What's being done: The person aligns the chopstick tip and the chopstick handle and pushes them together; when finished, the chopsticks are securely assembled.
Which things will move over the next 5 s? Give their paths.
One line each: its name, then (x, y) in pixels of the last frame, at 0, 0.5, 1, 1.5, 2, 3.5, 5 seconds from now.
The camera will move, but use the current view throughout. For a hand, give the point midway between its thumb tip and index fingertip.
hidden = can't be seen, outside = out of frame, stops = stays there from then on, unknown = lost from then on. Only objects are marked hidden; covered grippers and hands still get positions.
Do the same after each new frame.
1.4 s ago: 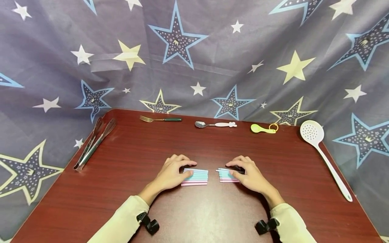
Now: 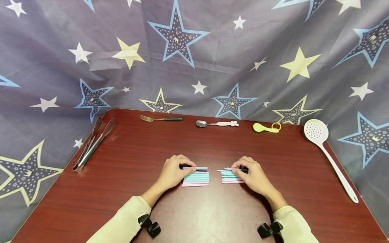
lavender chopstick handle: (196, 168) (198, 161) (200, 161) (201, 162) (202, 163) (201, 164) (167, 135)
lavender chopstick tip: (234, 169) (231, 164) (230, 162) (227, 164) (226, 164) (224, 165) (187, 132)
left hand: (193, 168) (194, 160) (195, 160) (197, 162) (198, 163) (198, 164) (165, 134)
right hand: (228, 169) (223, 164) (221, 162) (219, 164) (218, 165) (216, 166) (227, 170)

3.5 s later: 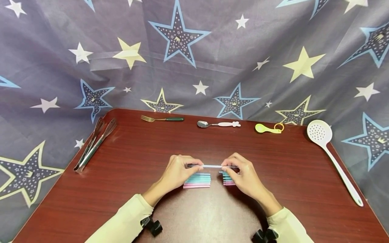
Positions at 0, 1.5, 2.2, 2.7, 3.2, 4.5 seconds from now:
lavender chopstick handle: (202, 166) (168, 136) stops
lavender chopstick tip: (226, 167) (188, 132) stops
left hand: (199, 166) (166, 134) (164, 134) (176, 144) (192, 163) (195, 174)
right hand: (217, 167) (228, 171) stops

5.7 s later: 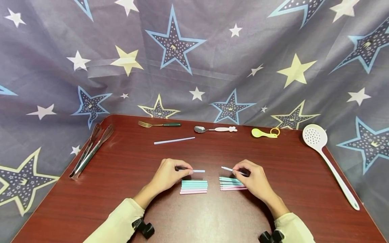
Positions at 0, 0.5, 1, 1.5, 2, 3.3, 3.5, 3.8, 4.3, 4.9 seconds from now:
lavender chopstick handle: (193, 171) (195, 162) (196, 164) (196, 165) (199, 166) (198, 167) (198, 168) (199, 168) (199, 170) (183, 162)
lavender chopstick tip: (233, 171) (229, 164) (225, 164) (224, 166) (223, 167) (222, 168) (222, 168) (222, 168) (221, 170) (208, 163)
left hand: (190, 170) (191, 161) (192, 163) (193, 164) (194, 165) (195, 167) (196, 167) (196, 169) (196, 170) (180, 161)
right hand: (229, 171) (224, 164) (221, 164) (219, 166) (218, 167) (216, 168) (216, 168) (217, 168) (215, 170) (224, 169)

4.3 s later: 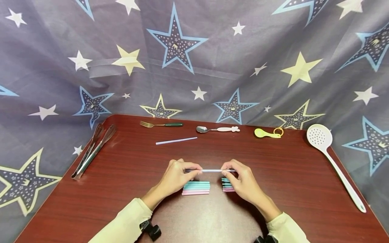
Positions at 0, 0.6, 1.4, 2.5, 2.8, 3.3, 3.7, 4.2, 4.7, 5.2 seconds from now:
lavender chopstick handle: (201, 171) (185, 163) (167, 147) stops
lavender chopstick tip: (224, 171) (210, 164) (186, 143) stops
teal chopstick handle: (197, 182) (197, 182) (197, 182) (197, 182) (197, 182) (197, 182) (197, 182) (197, 180) (193, 167) (196, 161)
teal chopstick tip: (227, 179) (227, 179) (227, 179) (227, 179) (227, 179) (227, 179) (234, 180) (236, 179) (238, 170) (234, 162)
left hand: (198, 171) (182, 162) (163, 147) (166, 144) (177, 156) (192, 181) (191, 183) (191, 180) (188, 167) (190, 162)
right hand: (218, 171) (227, 170) (230, 179) (231, 180) (230, 180) (231, 180) (231, 181) (231, 178) (234, 170) (229, 164)

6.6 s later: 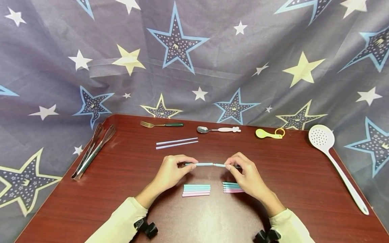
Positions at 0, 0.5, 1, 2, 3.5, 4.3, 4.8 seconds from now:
teal chopstick handle: (199, 164) (200, 165) (201, 167) (200, 168) (168, 152) stops
teal chopstick tip: (227, 166) (227, 167) (225, 169) (223, 169) (190, 149) stops
left hand: (193, 164) (194, 164) (195, 166) (196, 167) (164, 151) stops
right hand: (222, 166) (221, 167) (218, 169) (216, 170) (230, 182) stops

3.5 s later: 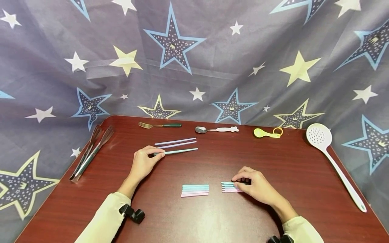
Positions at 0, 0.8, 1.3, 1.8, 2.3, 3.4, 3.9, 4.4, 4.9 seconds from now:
teal chopstick handle: (196, 186) (196, 186) (196, 186) (196, 186) (196, 186) (196, 184) (195, 181) (195, 165) (199, 160)
teal chopstick tip: (232, 183) (232, 183) (232, 183) (232, 183) (232, 183) (232, 183) (234, 180) (237, 165) (233, 161)
left hand: (162, 152) (162, 152) (161, 152) (163, 150) (189, 181) (191, 183) (191, 181) (190, 165) (195, 160)
right hand: (229, 182) (229, 184) (228, 184) (229, 184) (229, 184) (229, 183) (230, 180) (232, 166) (228, 161)

